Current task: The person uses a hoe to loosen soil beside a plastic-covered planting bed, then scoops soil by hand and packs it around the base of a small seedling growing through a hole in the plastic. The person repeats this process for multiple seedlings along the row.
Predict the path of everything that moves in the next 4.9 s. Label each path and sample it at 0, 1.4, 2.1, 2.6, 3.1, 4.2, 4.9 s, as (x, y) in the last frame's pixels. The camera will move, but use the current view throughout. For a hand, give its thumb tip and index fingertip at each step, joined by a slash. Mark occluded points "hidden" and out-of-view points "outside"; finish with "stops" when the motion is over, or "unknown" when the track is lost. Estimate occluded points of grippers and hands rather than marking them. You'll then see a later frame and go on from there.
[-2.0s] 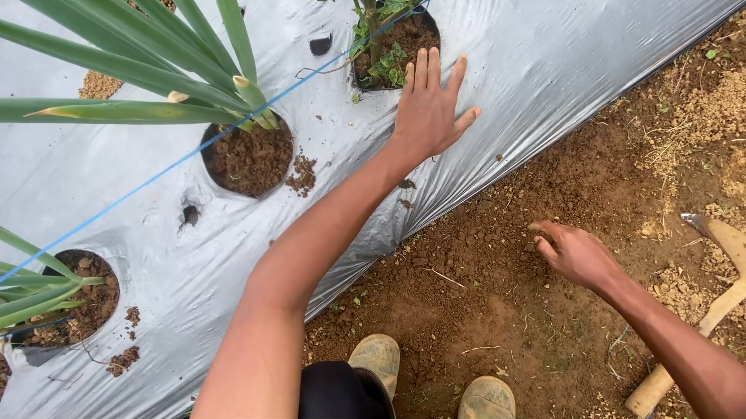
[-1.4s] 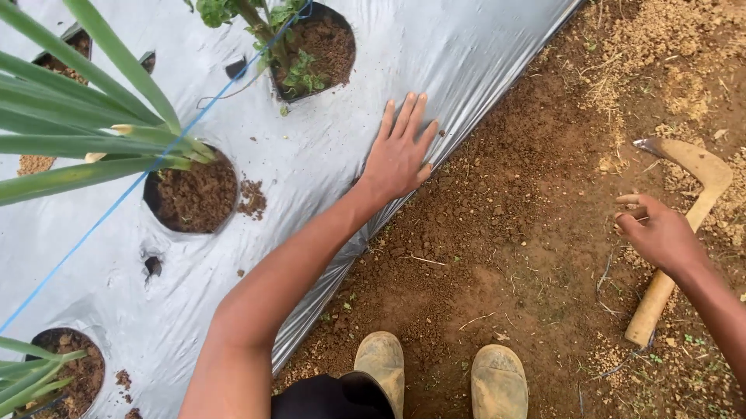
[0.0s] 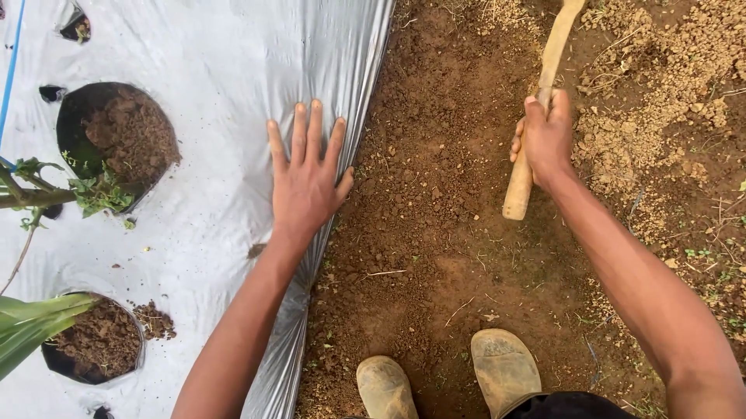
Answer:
hand hoe with curved blade and wooden handle: (547, 84) (514, 121) (570, 78) (593, 110) (596, 81) (598, 78) (578, 116)
right hand: (531, 101)/(531, 95) (504, 140)/(504, 135) (555, 86)/(554, 82) (570, 128)/(571, 123) (579, 83)/(580, 82) (575, 91)/(576, 85) (561, 132)/(561, 126)

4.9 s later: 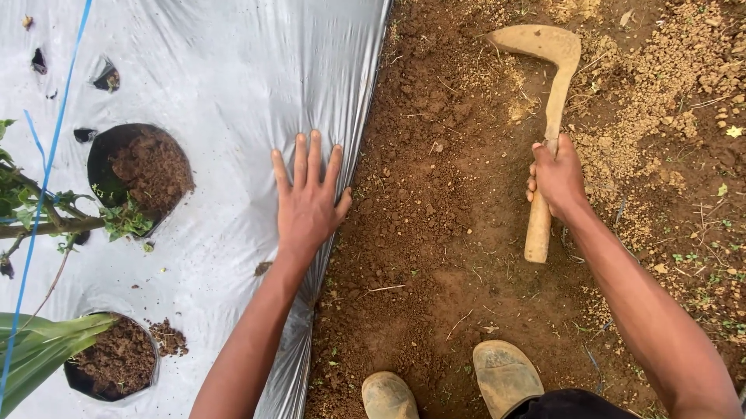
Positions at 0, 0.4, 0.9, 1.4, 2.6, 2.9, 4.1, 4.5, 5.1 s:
hand hoe with curved blade and wooden handle: (552, 133) (547, 133) (526, 102) (535, 86) (538, 110) (504, 169) (528, 166) (547, 147) (517, 163)
right hand: (540, 148)/(540, 143) (533, 151)/(535, 145) (513, 116)/(515, 109) (520, 96)/(518, 94) (524, 125)/(524, 119) (497, 181)/(497, 178) (517, 182)/(515, 178) (532, 162)/(530, 158) (509, 179)/(508, 178)

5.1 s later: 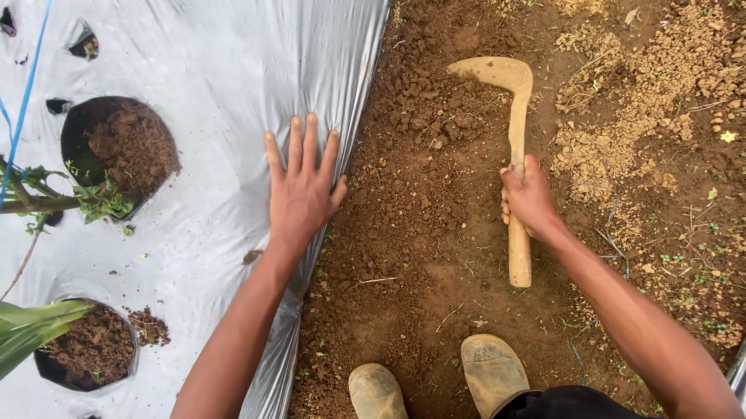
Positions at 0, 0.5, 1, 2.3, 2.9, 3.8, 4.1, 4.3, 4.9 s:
hand hoe with curved blade and wooden handle: (516, 158) (543, 130) (537, 142) (540, 120) (585, 131) (602, 121) stops
left hand: (344, 178)/(337, 133) (345, 178)/(337, 132) (345, 177)/(336, 132) (345, 176)/(337, 130) (353, 178)/(338, 126) (413, 161)/(401, 116) (429, 129)/(401, 86) (434, 119)/(404, 81) (415, 92)/(405, 68)
right hand: (507, 173)/(506, 173) (531, 142)/(532, 138) (526, 152)/(529, 149) (526, 130)/(527, 124) (565, 133)/(572, 133) (436, 80)/(473, 29) (458, 47)/(475, 18) (459, 53)/(451, 32) (421, 77)/(410, 60)

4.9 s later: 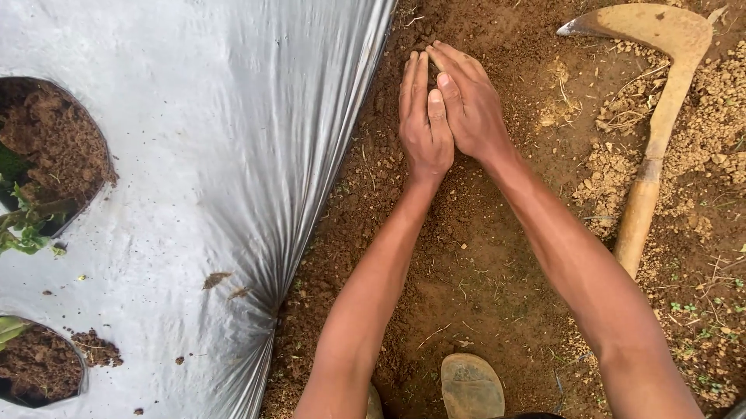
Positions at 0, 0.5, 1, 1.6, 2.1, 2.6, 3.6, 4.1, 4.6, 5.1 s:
handful of loose brown soil: (434, 77) (455, 127) (395, 52) outside (30, 173) outside outside stops
left hand: (433, 96)/(423, 60) (411, 146)/(414, 113) (292, 145)/(324, 75) outside outside outside/(9, 121) (126, 245)/(84, 218) (105, 231)/(66, 219) (127, 246)/(65, 235) (131, 247)/(60, 230)
right hand: (443, 79)/(431, 49) (460, 136)/(447, 116) (397, 78)/(370, 31) (29, 145)/(7, 103) (96, 84)/(86, 61) outside (87, 192)/(32, 124) (78, 230)/(20, 195) (55, 184)/outside (44, 168)/outside

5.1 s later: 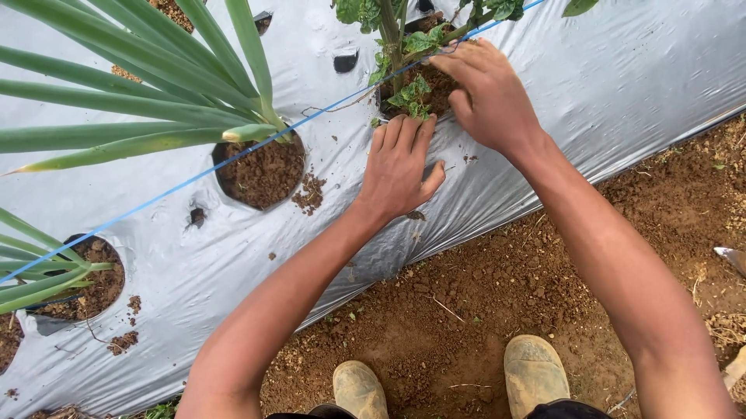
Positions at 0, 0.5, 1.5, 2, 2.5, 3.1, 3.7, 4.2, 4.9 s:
left hand: (442, 160)/(431, 120) (452, 162)/(452, 115) (436, 152)/(428, 118) (436, 152)/(428, 119) (429, 160)/(426, 121) (434, 163)/(430, 120) (437, 163)/(434, 117) (445, 158)/(444, 107) (457, 154)/(438, 106)
right hand: (462, 86)/(434, 58) (465, 65)/(474, 61) (440, 58)/(444, 8) (451, 90)/(441, 52) (442, 128)/(439, 83) (433, 121)/(434, 81) (464, 81)/(446, 51) (473, 78)/(461, 55) (490, 158)/(486, 160)

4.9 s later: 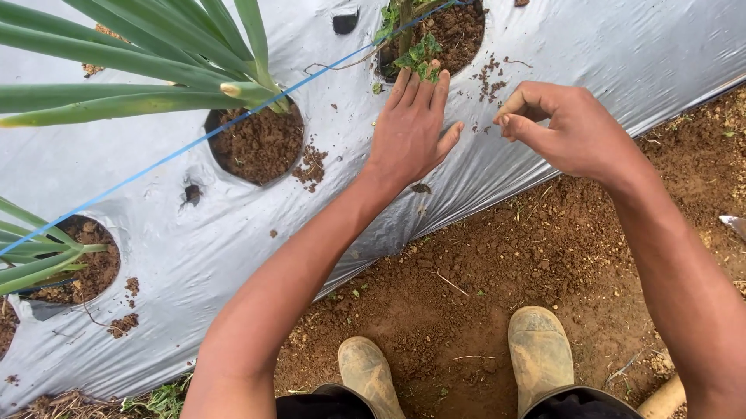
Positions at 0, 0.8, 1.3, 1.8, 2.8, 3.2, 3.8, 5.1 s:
hand hoe with curved blade and wooden handle: (664, 399) (664, 399) outside outside outside outside outside outside
left hand: (465, 124)/(444, 72) (510, 161)/(504, 117) (530, 177)/(525, 138) (609, 255)/(613, 206) (558, 248)/(571, 220) (592, 242)/(602, 205) (606, 240)/(599, 209) (605, 244)/(606, 205)
right hand: (502, 125)/(497, 128) (673, 272)/(720, 283) unknown

